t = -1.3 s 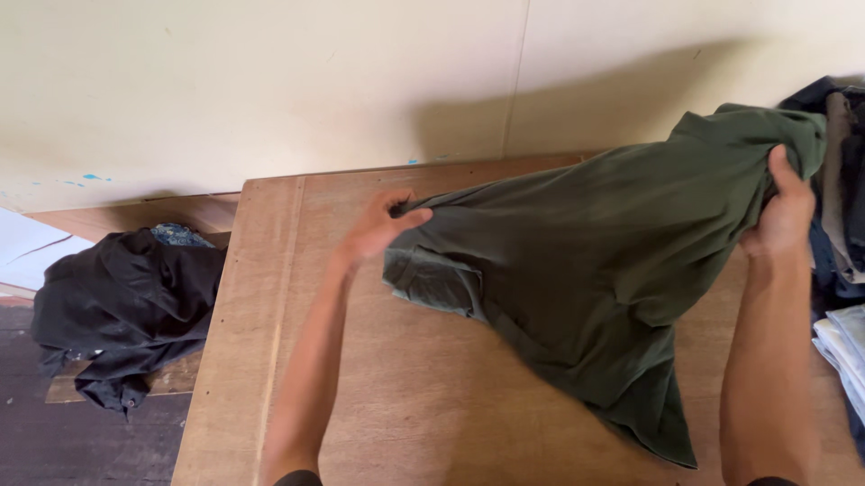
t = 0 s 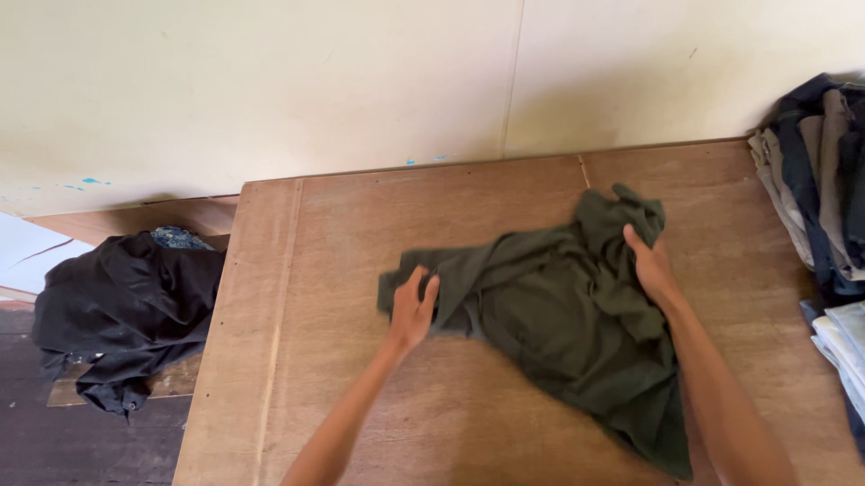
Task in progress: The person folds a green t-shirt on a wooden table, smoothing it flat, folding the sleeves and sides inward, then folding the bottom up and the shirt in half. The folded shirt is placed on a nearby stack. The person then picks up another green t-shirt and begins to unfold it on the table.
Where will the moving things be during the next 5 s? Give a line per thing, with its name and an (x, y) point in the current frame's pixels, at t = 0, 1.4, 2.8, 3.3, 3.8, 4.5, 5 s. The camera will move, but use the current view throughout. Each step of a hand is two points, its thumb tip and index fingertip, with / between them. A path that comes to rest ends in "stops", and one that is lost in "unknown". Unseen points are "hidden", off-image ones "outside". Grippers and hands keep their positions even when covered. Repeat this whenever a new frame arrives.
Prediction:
dark green t-shirt: (568, 304) (562, 321) (555, 291) (553, 293) (557, 298) (545, 298) (540, 311)
left hand: (436, 278)/(430, 282) (390, 228)/(381, 224) (463, 359)/(456, 321) (405, 385)/(404, 367) (361, 370)/(365, 360) (401, 320)/(390, 300) (404, 195)/(403, 173)
right hand: (629, 226)/(631, 219) (668, 187)/(670, 180) (462, 248)/(467, 214) (463, 248)/(468, 215) (465, 251)/(470, 218) (461, 251)/(469, 213) (585, 215)/(628, 193)

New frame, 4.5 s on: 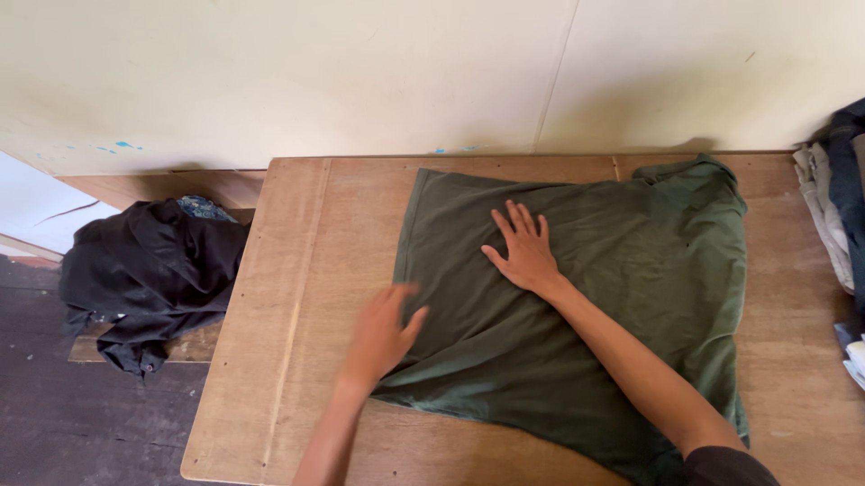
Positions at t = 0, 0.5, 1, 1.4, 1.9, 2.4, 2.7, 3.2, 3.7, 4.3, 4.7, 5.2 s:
dark green t-shirt: (574, 304) (563, 316) (532, 307) (534, 299) (547, 295) (547, 295) (547, 295) (547, 295) (547, 295) (541, 296) (552, 293) (556, 286)
left hand: (422, 312)/(412, 291) (430, 186)/(432, 164) (384, 171)/(379, 168) (406, 184)/(384, 160) (499, 267)/(462, 230) (438, 280)/(411, 243) (449, 311)/(417, 271) (448, 345)/(412, 300) (445, 345)/(408, 299) (582, 313)/(573, 260) (647, 295)/(642, 248) (651, 277)/(646, 235)
right hand: (485, 248)/(496, 210) (616, 222)/(664, 202) (602, 216)/(642, 185) (592, 201)/(628, 171) (619, 252)/(661, 225) (624, 255)/(665, 226) (611, 257)/(650, 221) (513, 343)/(525, 285) (637, 318)/(673, 279) (734, 301)/(720, 311) (736, 308)/(710, 305) (806, 322)/(825, 303)

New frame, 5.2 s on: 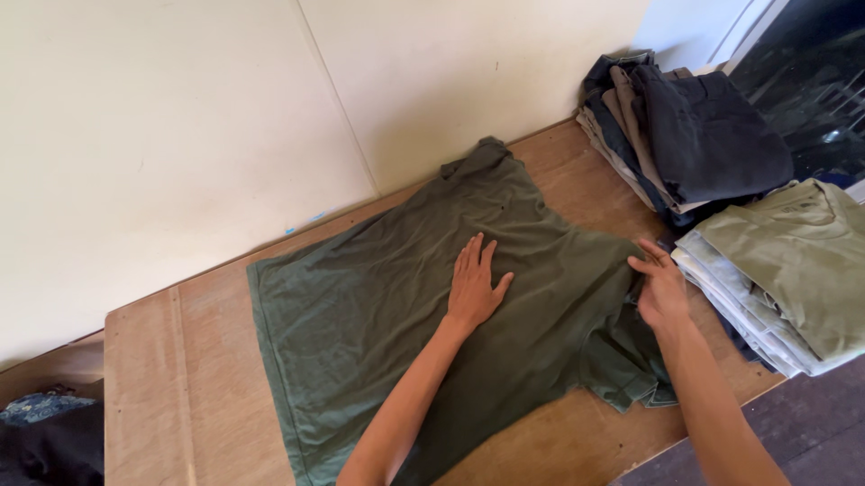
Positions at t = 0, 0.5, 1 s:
left hand: (509, 275)/(489, 241) (548, 244)/(542, 215) (616, 221)/(593, 234)
right hand: (628, 261)/(634, 239) (613, 263)/(613, 252) (614, 248)/(631, 206)

